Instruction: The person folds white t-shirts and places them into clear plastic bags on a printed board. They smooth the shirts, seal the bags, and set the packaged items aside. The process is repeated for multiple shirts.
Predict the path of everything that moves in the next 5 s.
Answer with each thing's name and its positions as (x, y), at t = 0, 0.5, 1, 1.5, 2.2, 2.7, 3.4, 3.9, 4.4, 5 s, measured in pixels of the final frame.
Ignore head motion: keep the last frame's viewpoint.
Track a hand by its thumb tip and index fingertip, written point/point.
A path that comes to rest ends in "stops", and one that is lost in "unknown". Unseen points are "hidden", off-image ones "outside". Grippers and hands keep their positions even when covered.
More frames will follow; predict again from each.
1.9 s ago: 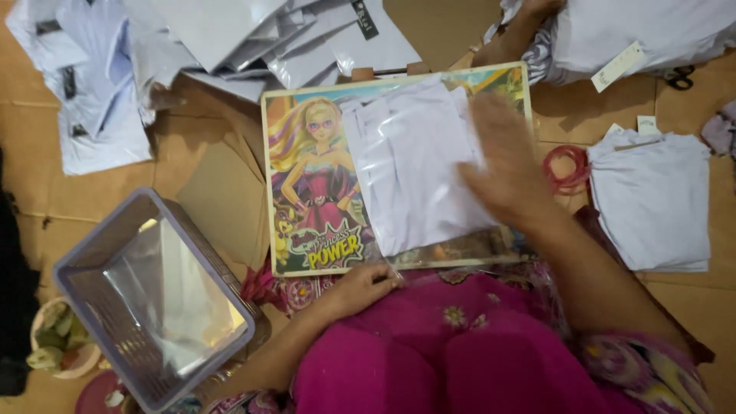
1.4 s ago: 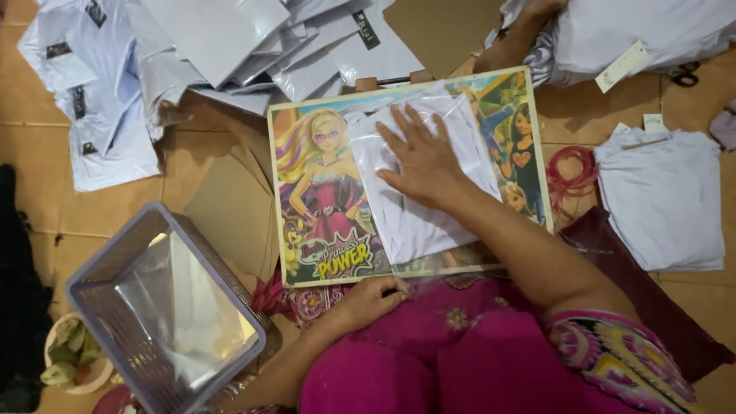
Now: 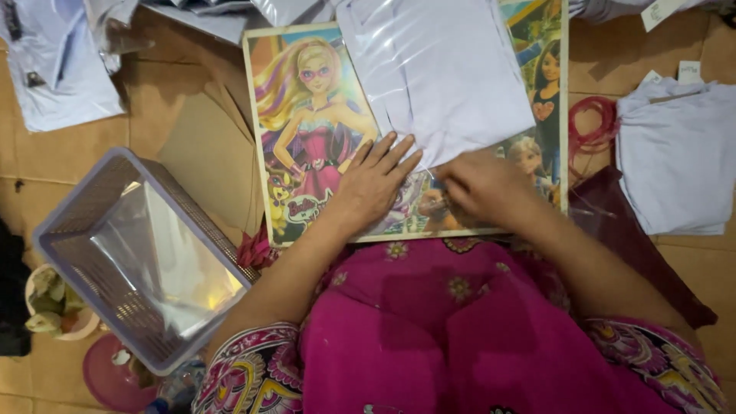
white t-shirt in clear plastic bag: (435, 71) (436, 78) (435, 76) (435, 75) (451, 92) (455, 92) (455, 95) (455, 94) (455, 99) (452, 93)
left hand: (402, 175)/(421, 154) (400, 181)/(421, 157) (399, 181)/(421, 156) (401, 180)/(421, 157) (386, 217)/(406, 198) (400, 218)/(409, 206) (404, 206)/(403, 198) (400, 219)/(403, 205) (391, 193)/(394, 197) (402, 210)/(401, 192)
right hand: (445, 183)/(440, 176) (435, 216)/(435, 211) (431, 225)/(437, 215) (449, 228)/(454, 214) (558, 237)/(542, 213) (529, 200)/(519, 192) (522, 193)/(524, 182) (525, 202)/(522, 190) (532, 183)/(529, 180) (535, 158)/(528, 166)

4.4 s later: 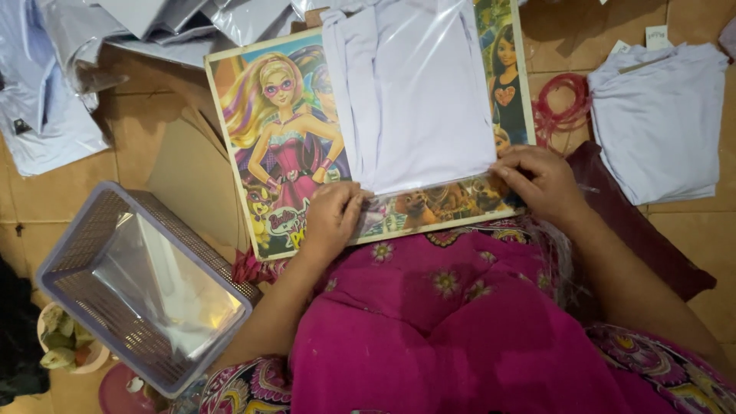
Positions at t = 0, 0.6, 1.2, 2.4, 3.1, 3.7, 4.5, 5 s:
white t-shirt in clear plastic bag: (409, 97) (407, 91) (402, 89) (400, 85) (356, 108) (353, 169) (414, 126) (472, 39)
left hand: (360, 196)/(365, 199) (377, 211)/(373, 194) (361, 166)/(356, 169) (367, 194)/(351, 151) (320, 187)/(325, 181) (316, 212)/(328, 213) (244, 220)/(186, 113) (307, 186)/(308, 161)
right hand: (497, 169)/(494, 167) (494, 145)/(490, 153) (488, 133)/(496, 132) (481, 130)/(483, 130) (398, 237)/(386, 231) (378, 185)/(371, 141) (463, 149)/(458, 113) (498, 114)/(513, 108)

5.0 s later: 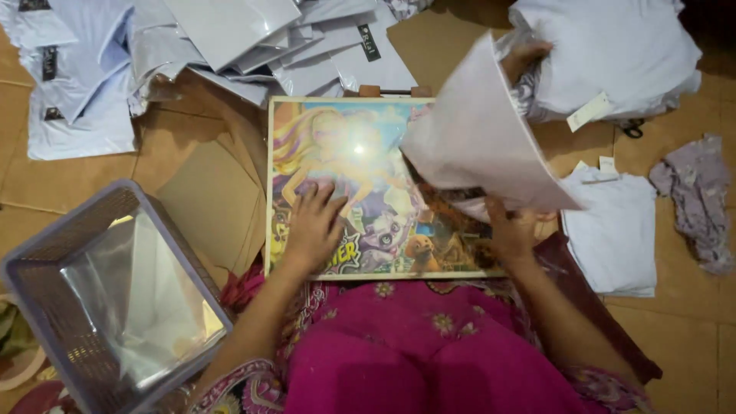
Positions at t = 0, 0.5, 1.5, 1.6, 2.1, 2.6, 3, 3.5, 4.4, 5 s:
white t-shirt in clear plastic bag: (483, 138) (615, 102) (416, 252) (411, 239) (407, 241) (415, 239) (300, 43) (242, 27) stops
clear plastic bag: hidden hidden hidden hidden hidden hidden hidden hidden (150, 302) (249, 183)
left hand: (342, 217)/(344, 198) (344, 222)/(347, 199) (361, 244)/(361, 241) (360, 245)/(360, 239) (364, 239)/(358, 233) (365, 236)/(362, 227) (276, 64)/(268, 65) (223, 216)/(226, 213) (199, 311)/(198, 316) (279, 216)/(280, 202)
right hand: (503, 193)/(514, 192) (686, 180)/(695, 142) (436, 194)/(436, 161) (403, 240)/(397, 195) (420, 239)/(428, 184) (470, 204)/(473, 177) (478, 204)/(485, 178) (475, 206)/(478, 186) (482, 204)/(484, 185) (589, 215)/(597, 206)

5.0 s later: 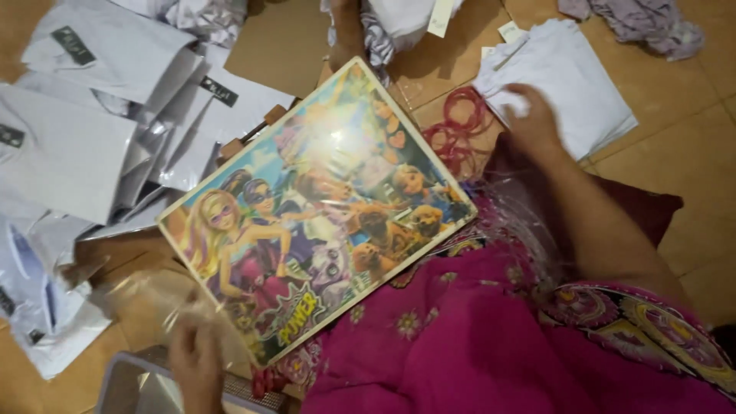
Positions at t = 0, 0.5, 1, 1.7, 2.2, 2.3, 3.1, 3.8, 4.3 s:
folded white t-shirt with tag: (558, 90) (555, 90) (557, 91) (589, 49) (356, 170) (348, 190) (334, 208) (389, 204) (391, 199)
clear plastic bag: (173, 313) (323, 190) (321, 185) (310, 202) (250, 240) (237, 250) stops
left hand: (210, 327)/(204, 313) (351, 253)/(343, 233) (353, 250)/(348, 231) (349, 228)/(329, 204) (330, 267)/(323, 238) (335, 262)/(318, 238) (322, 268)/(292, 248) (357, 262)/(342, 232) (351, 253)/(329, 218)
right hand: (503, 107)/(506, 91) (618, 131)/(632, 127) (596, 115)/(596, 122) (640, 71)/(629, 68) (404, 189)/(410, 172) (393, 213)/(395, 194) (374, 172)/(364, 149) (447, 181)/(440, 166) (445, 177)/(440, 165)

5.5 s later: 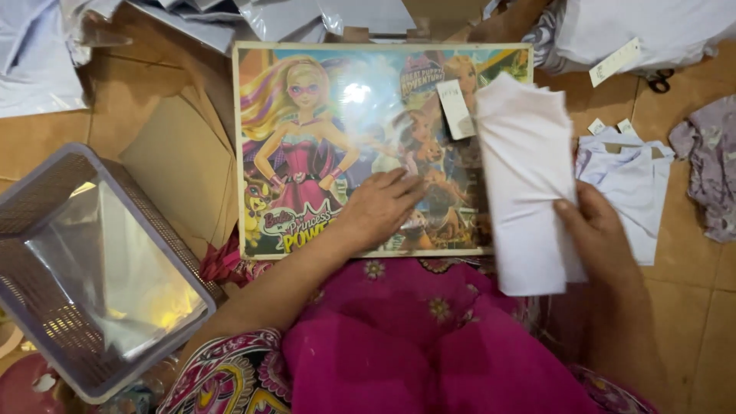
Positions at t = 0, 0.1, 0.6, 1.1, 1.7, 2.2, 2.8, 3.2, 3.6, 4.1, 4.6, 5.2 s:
folded white t-shirt with tag: (527, 186) (552, 193) (500, 254) (489, 244) (471, 223) (460, 196) (452, 176) (432, 171) (433, 174) (431, 170) (430, 169) (421, 169)
clear plastic bag: (374, 132) (375, 130) (366, 122) (362, 115) (360, 116) (384, 109) (414, 85) (411, 81) (424, 75) (420, 66) (418, 61) (409, 61)
left hand: (415, 209)/(425, 186) (417, 201)/(422, 173) (404, 178)/(411, 173) (399, 138)/(398, 139) (417, 152)/(410, 150) (410, 158)/(412, 143) (382, 184)/(389, 189) (385, 188)/(390, 191) (378, 196)/(377, 180) (372, 194)/(376, 182) stops
right hand: (561, 205)/(558, 185) (584, 215)/(582, 194) (531, 254)/(516, 236) (514, 234)/(498, 221) (479, 206)/(470, 189) (480, 190)/(474, 176) (477, 177)/(476, 164) (473, 172)/(471, 146) (495, 181)/(501, 164) (484, 184)/(480, 174) (383, 153)/(379, 123) (398, 94)/(410, 56)

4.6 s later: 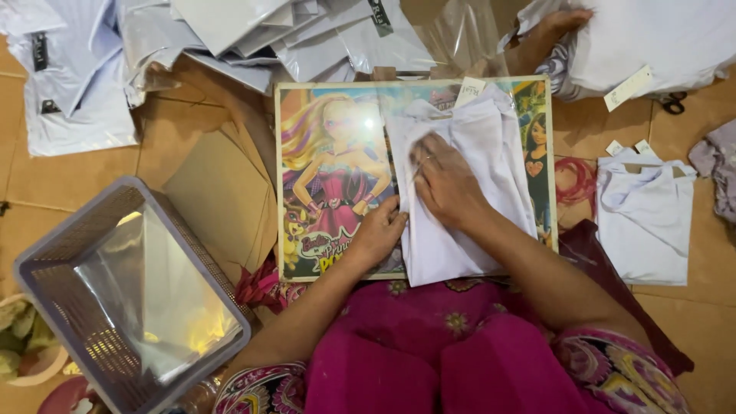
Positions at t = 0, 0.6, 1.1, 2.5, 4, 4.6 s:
folded white t-shirt with tag: (462, 190) (454, 190) (458, 196) (458, 204) (475, 170) (362, 134)
clear plastic bag: (449, 92) (441, 93) (454, 100) (470, 101) (474, 179) (400, 140)
left hand: (406, 214)/(411, 200) (404, 218)/(411, 204) (406, 219)/(414, 204) (401, 212)/(402, 196) (370, 196)/(372, 192) (392, 39)/(420, 21)
right hand: (416, 176)/(412, 148) (428, 122)/(439, 88) (445, 116)/(463, 98) (518, 199)/(531, 171) (572, 207)/(564, 208) (538, 219)/(517, 216)

